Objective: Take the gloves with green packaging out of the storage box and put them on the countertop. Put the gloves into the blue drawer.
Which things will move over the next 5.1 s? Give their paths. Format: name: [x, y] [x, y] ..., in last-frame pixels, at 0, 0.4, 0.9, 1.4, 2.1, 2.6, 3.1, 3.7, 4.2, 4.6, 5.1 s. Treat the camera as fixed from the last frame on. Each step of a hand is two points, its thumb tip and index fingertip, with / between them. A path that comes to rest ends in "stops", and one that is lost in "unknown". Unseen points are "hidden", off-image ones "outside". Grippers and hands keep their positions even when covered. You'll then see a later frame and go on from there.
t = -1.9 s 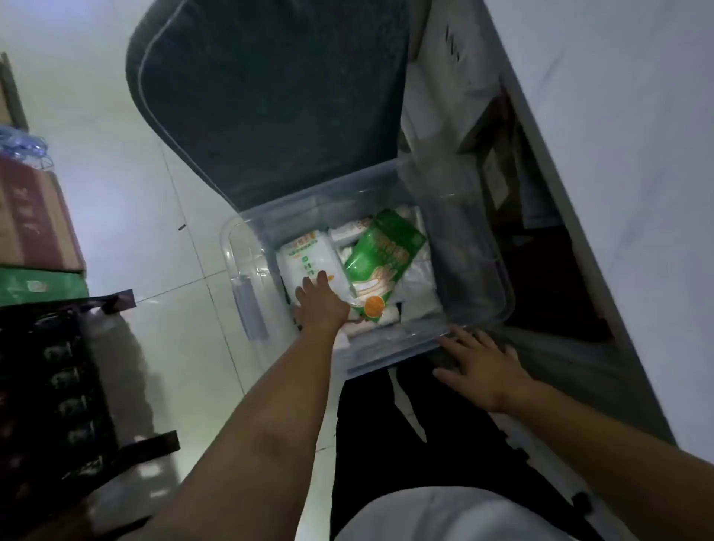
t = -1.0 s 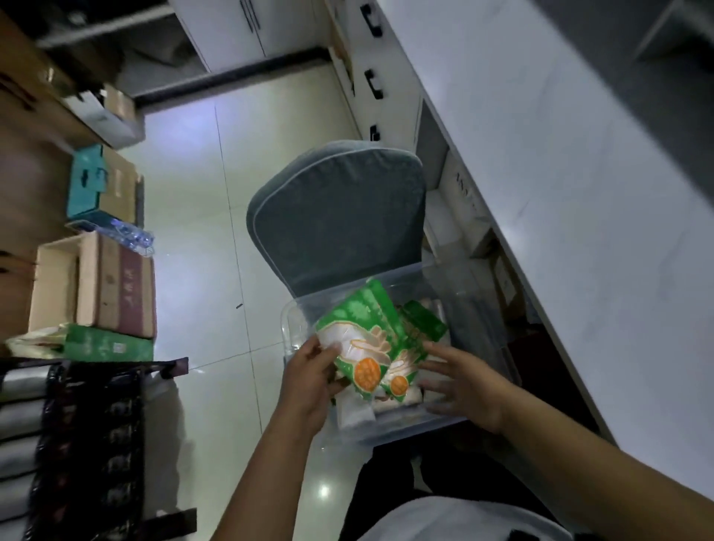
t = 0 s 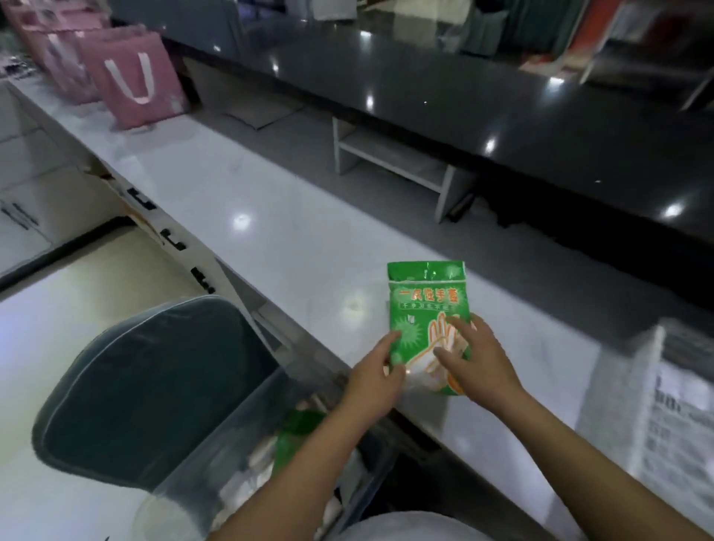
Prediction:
green packet of disposable gloves: [430, 323] [442, 331] [442, 331] [442, 331] [442, 331] [442, 331] hidden hidden hidden hidden hidden
green packet of disposable gloves: [297, 435] [297, 435] [297, 435] [290, 455] [242, 455] [345, 397] [449, 324] [453, 318] [454, 323] [450, 349] [525, 513]
left hand: [399, 366]/[399, 328] [406, 391]/[399, 352] outside [290, 477]/[271, 466] [239, 491]/[234, 465] [315, 445]/[307, 406] [415, 340]/[419, 294] [411, 351]/[415, 315] [425, 318]/[425, 318] [430, 347]/[428, 332] [493, 529]/[484, 471]
right hand: [434, 348]/[443, 315] [436, 388]/[448, 348] [343, 529]/[334, 481] outside/[351, 495] [327, 512]/[317, 454] [387, 373]/[373, 348] [453, 344]/[459, 312] [447, 357]/[453, 319] [464, 389]/[464, 349] [492, 404]/[503, 372] outside

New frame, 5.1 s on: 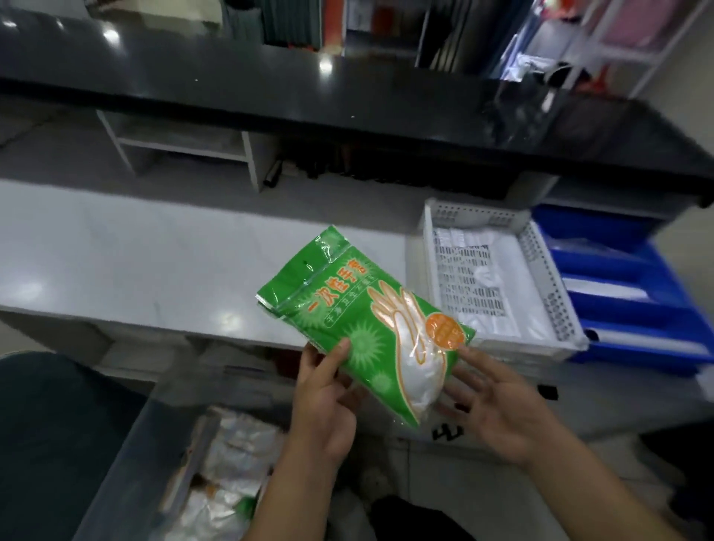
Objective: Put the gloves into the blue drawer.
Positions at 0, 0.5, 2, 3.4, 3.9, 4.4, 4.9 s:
green packet of disposable gloves: [368, 326] [582, 319] [641, 208] [600, 220] [598, 219] [604, 224] [604, 224]
left hand: [353, 347]/[341, 324] [553, 338]/[533, 304] [576, 208]/[598, 192] [602, 235]/[587, 209] [600, 243]/[586, 213] [641, 310]/[606, 267] [627, 531]/[566, 481]
right hand: [453, 353]/[436, 348] [656, 381]/[637, 345] [701, 215]/[702, 210] [608, 243]/[608, 224] [614, 242]/[617, 220] [650, 322]/[648, 290] [674, 524]/[626, 461]

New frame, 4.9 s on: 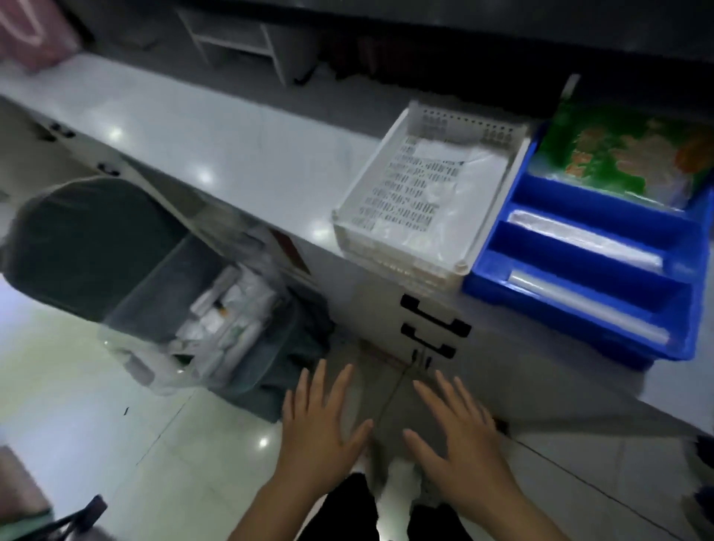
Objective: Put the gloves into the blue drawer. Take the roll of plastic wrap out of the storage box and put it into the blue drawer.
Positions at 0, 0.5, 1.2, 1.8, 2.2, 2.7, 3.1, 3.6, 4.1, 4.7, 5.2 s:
white labelled roll of plastic wrap: hidden [189, 347] [189, 347] [189, 344] [198, 350] [156, 300] [201, 272] [247, 292] [250, 289] [217, 269] [179, 308]
white labelled roll of plastic wrap: [214, 290] [214, 290] [214, 290] [214, 290] [214, 290] [214, 290] [214, 290] [214, 290] [230, 285] [150, 280] [117, 314]
left hand: [374, 413]/[348, 358] [173, 449]/[152, 408] [132, 358]/[118, 348] [187, 332]/[185, 337] [194, 335]/[197, 344] [150, 291]/[143, 282] [175, 296]/[181, 288] [207, 304]/[205, 285] [214, 296]/[216, 289] [151, 286]/[141, 272] [114, 325]/[104, 291]
right hand: [406, 423]/[416, 371] [204, 422]/[226, 376] [169, 319]/[181, 297] [214, 315]/[226, 308] [221, 318]/[228, 307] [147, 288]/[155, 277] [189, 277]/[199, 255] [244, 295]/[234, 280] [244, 298]/[234, 278] [216, 277]/[218, 257] [170, 316]/[187, 284]

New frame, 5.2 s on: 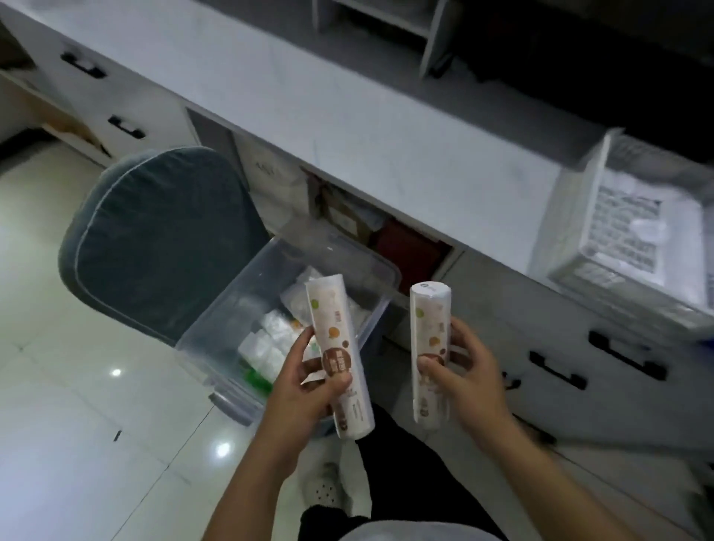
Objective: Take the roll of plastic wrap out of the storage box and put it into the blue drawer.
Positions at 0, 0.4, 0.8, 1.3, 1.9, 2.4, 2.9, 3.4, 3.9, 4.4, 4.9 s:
white labelled roll of plastic wrap: [431, 352] outside outside outside outside outside stops
white labelled roll of plastic wrap: [339, 357] [550, 399] outside outside outside outside outside outside stops
left hand: [351, 375]/[320, 324] [574, 441]/[572, 365] outside outside outside outside outside outside outside outside outside
right hand: [423, 363]/[440, 322] outside outside outside outside outside outside outside outside outside outside

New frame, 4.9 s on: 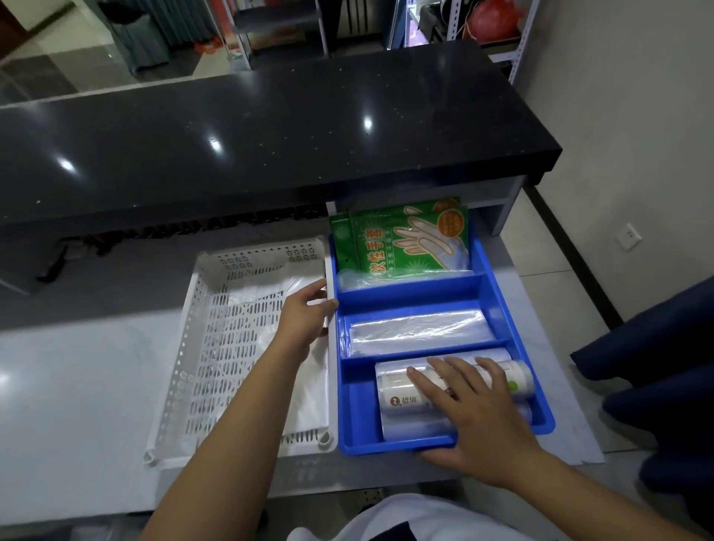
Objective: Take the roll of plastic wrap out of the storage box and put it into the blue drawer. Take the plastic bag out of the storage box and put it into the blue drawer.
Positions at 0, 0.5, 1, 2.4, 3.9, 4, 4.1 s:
left hand: [335, 300]/[329, 278] [334, 301]/[327, 281] [358, 372]/[331, 333] outside outside outside outside
right hand: [415, 451]/[413, 374] [412, 443]/[414, 374] [423, 437]/[414, 371] outside outside outside outside

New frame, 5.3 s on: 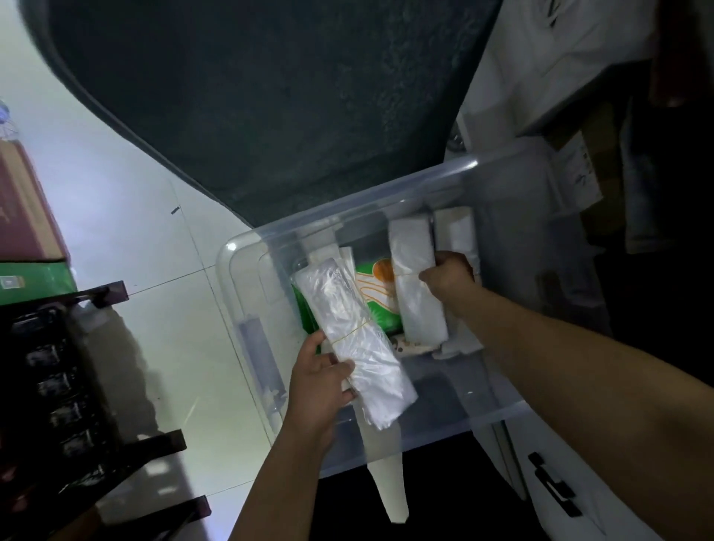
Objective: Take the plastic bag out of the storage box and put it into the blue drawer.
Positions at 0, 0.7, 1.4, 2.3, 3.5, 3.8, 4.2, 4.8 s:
banded bundle of clear plastic bags: [354, 339] outside hidden hidden outside outside outside outside
banded bundle of clear plastic bags: [417, 279] outside hidden hidden outside outside outside outside
left hand: [356, 367]/[343, 332] outside unknown
right hand: [423, 275]/[426, 267] outside/[455, 533] unknown

